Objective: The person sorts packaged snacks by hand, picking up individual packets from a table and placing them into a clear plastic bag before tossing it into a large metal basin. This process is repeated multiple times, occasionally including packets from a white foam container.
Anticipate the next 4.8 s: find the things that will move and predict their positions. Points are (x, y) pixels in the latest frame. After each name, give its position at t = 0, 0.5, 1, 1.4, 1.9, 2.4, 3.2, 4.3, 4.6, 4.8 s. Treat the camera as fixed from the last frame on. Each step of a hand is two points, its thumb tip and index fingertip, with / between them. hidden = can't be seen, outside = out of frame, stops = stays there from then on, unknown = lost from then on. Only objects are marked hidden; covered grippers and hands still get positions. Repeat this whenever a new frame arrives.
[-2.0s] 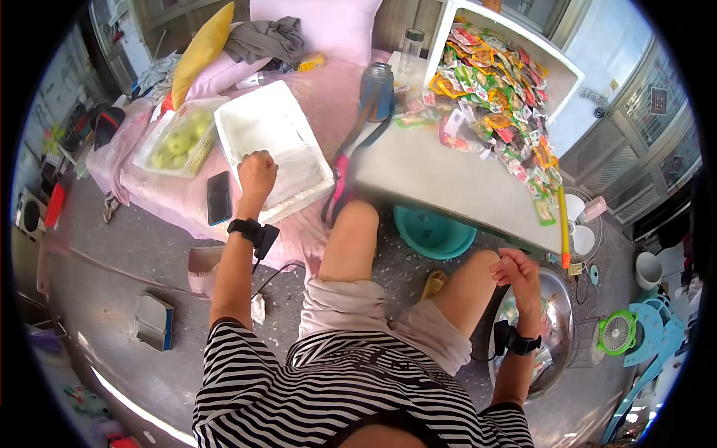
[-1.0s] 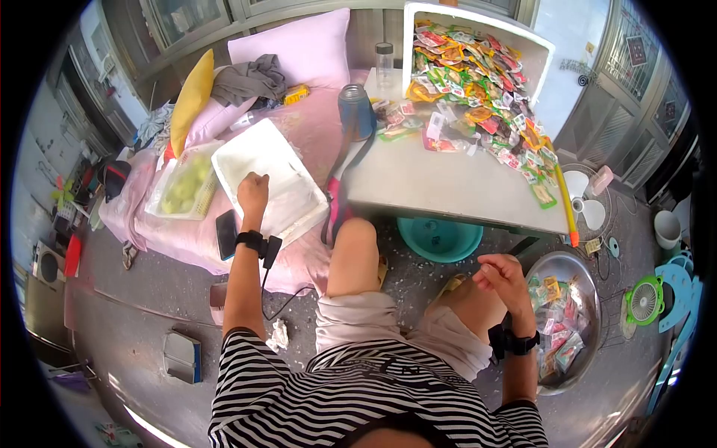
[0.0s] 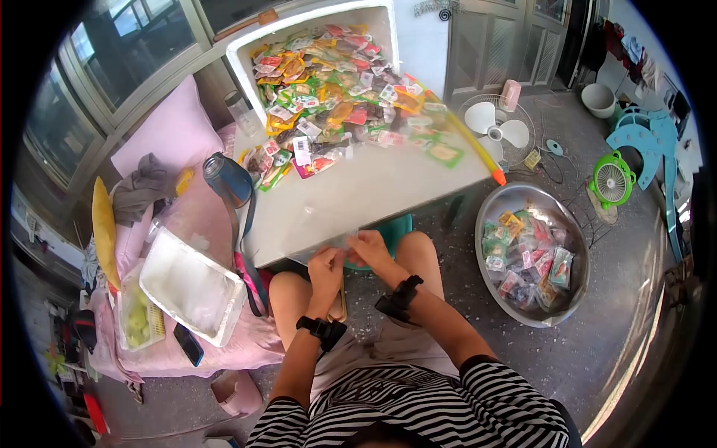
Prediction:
clear plastic bag: (322, 227) (303, 212) (286, 194) (297, 194) (289, 197) (275, 210) (285, 212) (292, 202) stops
clear packet of dark meat: (317, 149) (317, 149) (317, 149) (317, 149) (315, 149) (314, 176) (298, 205) (292, 196) stops
clear packet of dark meat: hidden hidden hidden hidden hidden hidden hidden hidden (379, 136) (355, 166)
left hand: (341, 253)/(340, 252) (315, 244)/(318, 232) (296, 220)/(295, 219) (314, 217)/(312, 217) (313, 217)/(311, 217) (301, 227)/(299, 226) (313, 221)/(312, 207) (314, 224)/(313, 213) stops
right hand: (347, 236)/(346, 245) (328, 207)/(321, 204) (339, 200)/(342, 197) (332, 106)/(329, 107) (337, 153)/(343, 135) (344, 171)/(344, 175) (328, 203)/(324, 209) (396, 144)/(396, 139) (377, 157)/(376, 154) (348, 190)/(349, 185)

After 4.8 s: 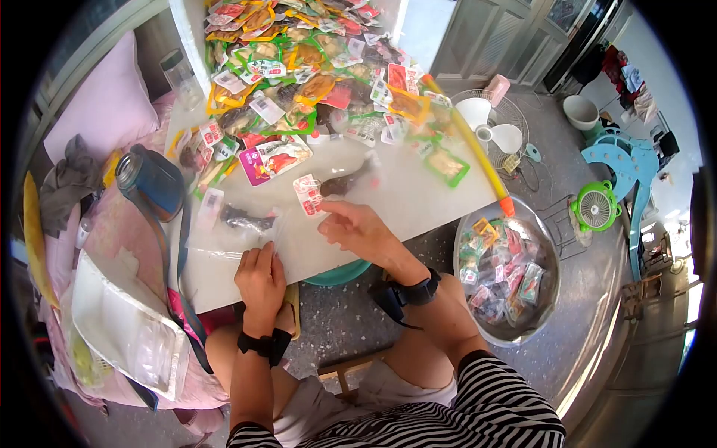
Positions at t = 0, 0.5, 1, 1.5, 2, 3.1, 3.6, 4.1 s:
clear plastic bag: (236, 230) (238, 231) (227, 238) (222, 241) (223, 242) (228, 238) (227, 234) (220, 235)
clear packet of dark meat: (239, 217) (237, 218) (233, 222) (227, 224) (220, 250) (220, 248) stops
clear packet of dark meat: (336, 184) (333, 198) (332, 235) (293, 230) (232, 230) (236, 229) (232, 225) (228, 225)
left hand: (273, 258)/(271, 245) (270, 257)/(268, 246) (261, 258)/(259, 251) (257, 261)/(253, 247) (273, 265)/(269, 254) (258, 260)/(260, 243) (269, 261)/(265, 245) (268, 261)/(267, 253)
right hand: (325, 223)/(324, 210) (367, 199)/(362, 182) (369, 207)/(361, 213) (333, 219)/(324, 222) (275, 256)/(275, 268) (270, 253)/(272, 250) (323, 185)/(330, 196) (278, 121)/(274, 120)

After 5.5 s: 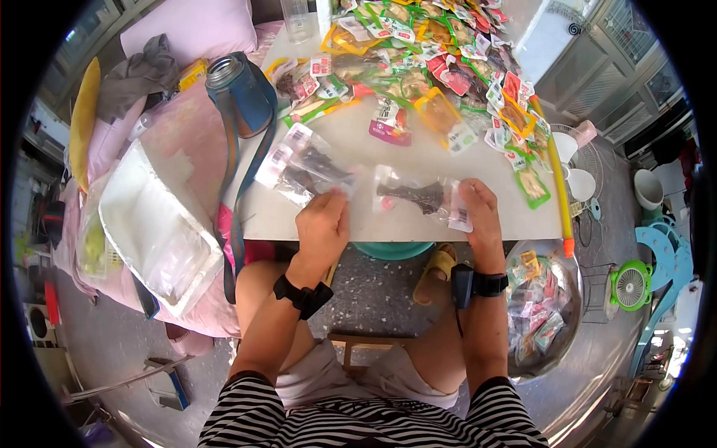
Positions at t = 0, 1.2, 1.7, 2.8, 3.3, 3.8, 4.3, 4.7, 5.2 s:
clear plastic bag: (306, 170) (306, 170) (312, 170) (315, 173) (303, 190) (315, 181) (320, 172) (307, 172) (304, 170)
clear packet of dark meat: (296, 179) (295, 179) (302, 181) (305, 181) (299, 194) (304, 182) (306, 177) (296, 184) (292, 181)
clear meat packet with red label: (419, 197) (469, 196) (405, 209) (376, 302) (376, 302) (376, 302) (375, 309) (373, 308) (365, 303)
left hand: (342, 207)/(344, 199) (344, 207)/(346, 199) (345, 205)/(348, 195) (350, 201)/(353, 193) (354, 198)/(357, 192) (352, 204)/(354, 197) (349, 201)/(354, 190) (350, 203)/(350, 195) (348, 197)/(347, 194)
right hand: (462, 184)/(457, 187) (459, 190)/(464, 183) (448, 199)/(446, 195) (441, 204)/(436, 208) (389, 288)/(393, 290) (376, 287)/(382, 285) (364, 298)/(369, 297) (345, 291)/(352, 290) (385, 305)/(365, 301)

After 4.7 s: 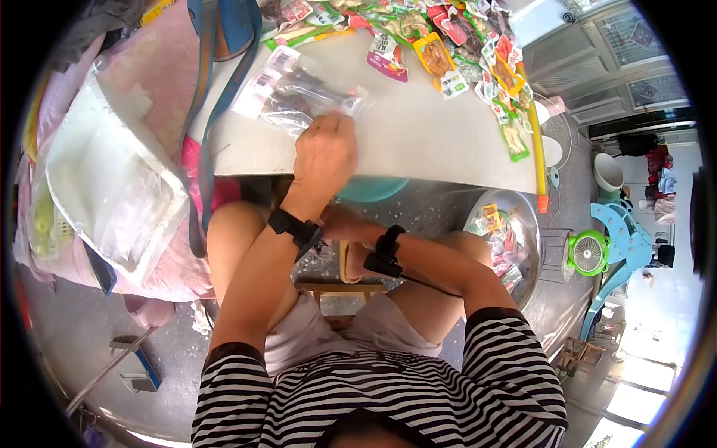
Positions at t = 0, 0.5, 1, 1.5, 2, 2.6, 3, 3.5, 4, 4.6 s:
clear plastic bag: (297, 96) (297, 92) (305, 89) (307, 89) (308, 90) (309, 95) (310, 95) (326, 95) (378, 104) (414, 384)
clear packet of dark meat: (307, 85) (309, 79) (318, 80) (320, 79) (318, 78) hidden hidden hidden hidden hidden
clear meat packet with red label: (349, 252) (375, 242) (419, 124) (407, 120) (412, 142) (326, 99) (323, 95) (338, 94) hidden hidden
left hand: (344, 133)/(345, 123) (346, 125)/(345, 122) (345, 125)/(347, 117) (341, 126)/(345, 117) (346, 129)/(351, 115) (357, 140)/(366, 116) (358, 137)/(366, 122) (363, 151)/(368, 131) (370, 146)/(390, 133) (437, 355)/(439, 346)
right hand: (320, 234)/(326, 234) (393, 244)/(369, 240) (410, 133)/(428, 133) (430, 128)/(440, 126) (443, 139)/(441, 144) (369, 121)/(357, 120) (362, 116)/(363, 124) (379, 102)/(384, 96) (412, 111)/(410, 104) (432, 360)/(440, 348)

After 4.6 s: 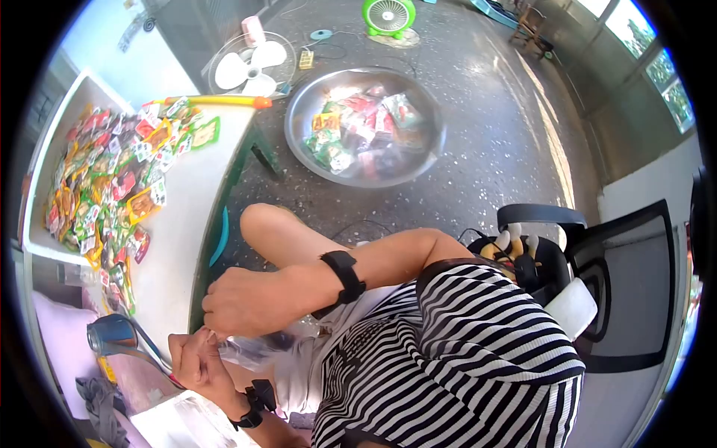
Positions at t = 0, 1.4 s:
clear plastic bag: (263, 346) (346, 127)
right hand: (233, 332)/(233, 319) (363, 151)/(369, 152)

